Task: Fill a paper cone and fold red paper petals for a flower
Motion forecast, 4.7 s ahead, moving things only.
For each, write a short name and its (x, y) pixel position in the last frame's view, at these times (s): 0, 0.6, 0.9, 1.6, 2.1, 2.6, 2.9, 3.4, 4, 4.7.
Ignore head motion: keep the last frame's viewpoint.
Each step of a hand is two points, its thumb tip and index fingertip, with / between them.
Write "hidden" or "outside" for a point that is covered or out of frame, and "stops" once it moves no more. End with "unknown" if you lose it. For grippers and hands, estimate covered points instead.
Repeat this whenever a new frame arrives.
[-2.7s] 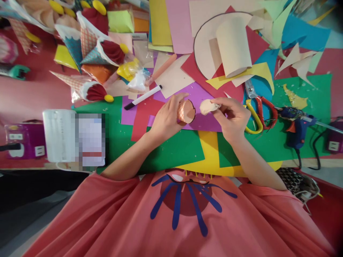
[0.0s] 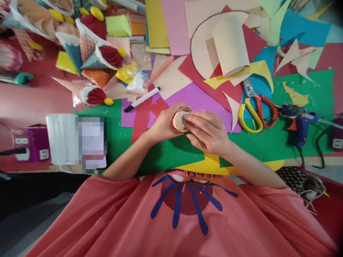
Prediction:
orange checkered paper cone: (180, 121) (181, 122) (180, 122) (181, 123) (181, 123) (184, 121) (183, 121) (183, 122) (186, 116) (190, 121)
crumpled beige paper wad: (181, 120) (184, 119) (185, 116) (185, 123) (183, 123) (186, 122) (186, 118) (185, 116) (187, 115) (194, 120)
left hand: (192, 128)/(189, 112) (194, 131)/(192, 114) (192, 129)/(192, 114) (194, 130)/(191, 114) (195, 132)/(192, 115) (196, 130)/(192, 111) (194, 130)/(193, 111) (195, 132)/(193, 112) (194, 123)/(188, 104) (194, 128)/(196, 112)
right hand: (187, 137)/(178, 127) (188, 135)/(182, 128) (186, 138)/(179, 126) (190, 135)/(187, 127) (192, 134)/(189, 128) (193, 128)/(185, 125) (186, 146)/(177, 135) (185, 146)/(177, 131) (198, 121)/(191, 117) (197, 116)/(195, 117)

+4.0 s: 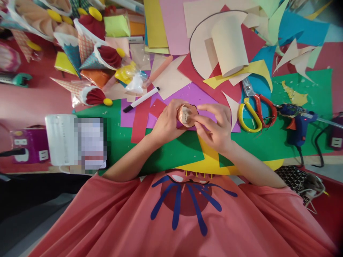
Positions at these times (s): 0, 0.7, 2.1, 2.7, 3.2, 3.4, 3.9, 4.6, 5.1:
orange checkered paper cone: (185, 116) (189, 121) (182, 116) (181, 114) (181, 110) (180, 108) (178, 104) (181, 105) (182, 104)
crumpled beige paper wad: (186, 115) (193, 120) (181, 115) (181, 113) (182, 109) (182, 107) (183, 103) (187, 103) (187, 103)
blue hot glue gun: (297, 120) (297, 120) (297, 120) (301, 117) (285, 85) (251, 78) (224, 92) (226, 100) (224, 101)
left hand: (194, 123)/(187, 104) (193, 128)/(195, 112) (193, 131)/(186, 108) (191, 130)/(186, 104) (186, 126)/(187, 107) (182, 122)/(184, 107) (183, 116)/(183, 98) (186, 117)/(185, 96) (186, 117)/(185, 96)

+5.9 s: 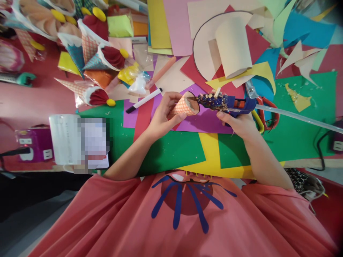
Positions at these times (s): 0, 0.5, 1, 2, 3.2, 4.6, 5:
orange checkered paper cone: (185, 106) (186, 107) (187, 109) (185, 111) stops
crumpled beige paper wad: (190, 104) (191, 105) (190, 107) (188, 109) (187, 109) (187, 110) (187, 112)
left hand: (185, 116)/(185, 99) (183, 111)/(187, 102) (183, 108)/(190, 107) (177, 102)/(188, 107) stops
right hand: (215, 113)/(213, 110) (213, 113)/(213, 112) (213, 113)/(214, 112) (214, 115)/(212, 113) (211, 116)/(211, 112) (210, 118)/(211, 113) (210, 119)/(210, 114)

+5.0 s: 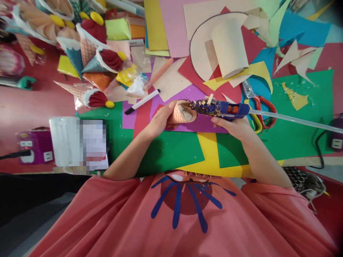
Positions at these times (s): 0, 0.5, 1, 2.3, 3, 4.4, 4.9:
blue hot glue gun: (222, 109) (221, 110) (223, 110) (225, 110) (224, 110) (278, 102) (310, 128)
left hand: (174, 101)/(186, 106) (176, 100)/(186, 109) (175, 102)/(186, 111) (177, 112)/(190, 105) (176, 105)/(184, 109) (188, 128)/(184, 104) (188, 128)/(186, 108)
right hand: (207, 119)/(207, 114) (208, 120)/(209, 113) (207, 119)/(209, 117) (209, 119)/(210, 119) (209, 119)/(209, 118) (258, 109)/(260, 109) (287, 126)/(298, 137)

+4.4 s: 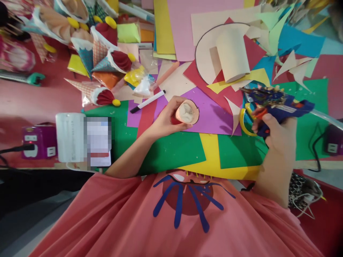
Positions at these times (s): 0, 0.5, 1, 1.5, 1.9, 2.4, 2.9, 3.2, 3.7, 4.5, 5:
orange checkered paper cone: (187, 114) (185, 117) (185, 117) (190, 112) (198, 110) (199, 110) (197, 110) (195, 112) (195, 110) (193, 114) (194, 114)
crumpled beige paper wad: (186, 112) (186, 115) (185, 116) (191, 112) (199, 109) (199, 108) (196, 108) (195, 112) (195, 108) (197, 112) (198, 112)
blue hot glue gun: (278, 106) (306, 131) (298, 129) stops
left hand: (192, 128)/(189, 105) (191, 128)/(190, 109) (191, 125)/(188, 113) (190, 124)/(193, 101) (195, 125)/(193, 95) (193, 121)/(193, 104) (195, 125)/(190, 102) (197, 127)/(191, 104) (195, 124)/(191, 104) (193, 126)/(191, 109) (193, 125)/(191, 109)
right hand: (258, 112)/(260, 113) (286, 130)/(296, 141) (270, 118)/(270, 120) (193, 119)/(194, 106) (198, 119)/(193, 111) (199, 120)/(197, 111) (199, 119)/(196, 111) (196, 125)/(194, 112) (197, 121)/(199, 109) (195, 134)/(192, 114) (201, 131)/(200, 112)

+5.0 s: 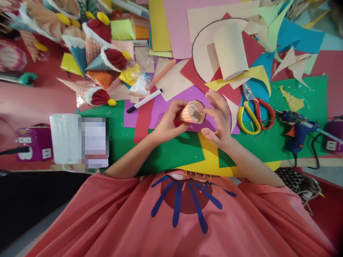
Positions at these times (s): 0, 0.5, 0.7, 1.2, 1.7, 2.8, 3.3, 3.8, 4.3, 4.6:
orange checkered paper cone: (191, 113) (195, 110) (195, 110) (170, 88) (162, 85) (154, 90) stops
large red paper sheet: (217, 79) (217, 79) (217, 79) (217, 79) (214, 79) (188, 112) (192, 107) (186, 115) (184, 118) (185, 119)
left hand: (191, 125)/(189, 108) (193, 122)/(194, 108) (194, 121)/(194, 109) (173, 98)/(170, 86) (162, 97)/(159, 83) (169, 108)/(175, 96) (167, 112)/(170, 88) (164, 122)/(167, 96) (159, 124)/(164, 103) (157, 132)/(168, 125)
right hand: (199, 130)/(197, 111) (194, 120)/(196, 103) (193, 119)/(194, 105) (203, 108)/(200, 101) (208, 105)/(207, 87) (203, 150)/(201, 149) (211, 75)/(208, 64) (207, 152)/(198, 137) stops

